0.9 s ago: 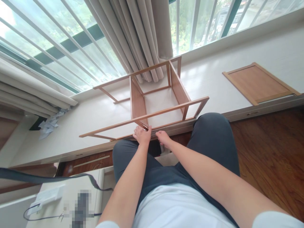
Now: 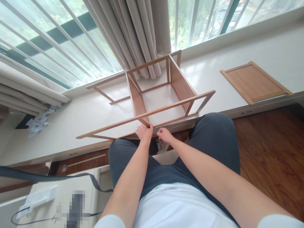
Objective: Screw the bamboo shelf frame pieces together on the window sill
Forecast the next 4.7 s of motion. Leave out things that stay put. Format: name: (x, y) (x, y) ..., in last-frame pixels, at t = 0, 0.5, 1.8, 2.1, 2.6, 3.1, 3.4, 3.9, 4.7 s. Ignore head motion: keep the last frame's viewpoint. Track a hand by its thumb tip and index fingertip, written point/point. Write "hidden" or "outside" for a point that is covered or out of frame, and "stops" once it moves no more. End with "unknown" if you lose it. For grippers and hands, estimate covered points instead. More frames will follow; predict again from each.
small metal screw: hidden (150, 137) (150, 133) stops
left hand: (150, 124)/(147, 126) (148, 137)/(147, 136) (147, 124)/(146, 119) stops
right hand: (158, 135)/(160, 134) (153, 136)/(155, 134) (151, 132)/(154, 132) (149, 132)/(153, 132) (150, 131)/(153, 132) (150, 132)/(153, 132) (150, 132)/(153, 132) (149, 130)/(152, 132) (149, 130)/(150, 133)

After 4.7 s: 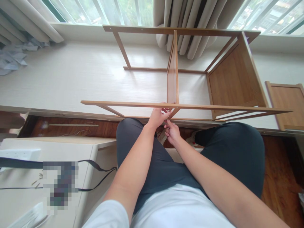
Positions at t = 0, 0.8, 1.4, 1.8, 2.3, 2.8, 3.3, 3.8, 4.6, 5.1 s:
left hand: (170, 112)/(170, 109) (162, 120)/(162, 120) (172, 124)/(170, 126) (171, 123)/(170, 126) (168, 122)/(168, 123) stops

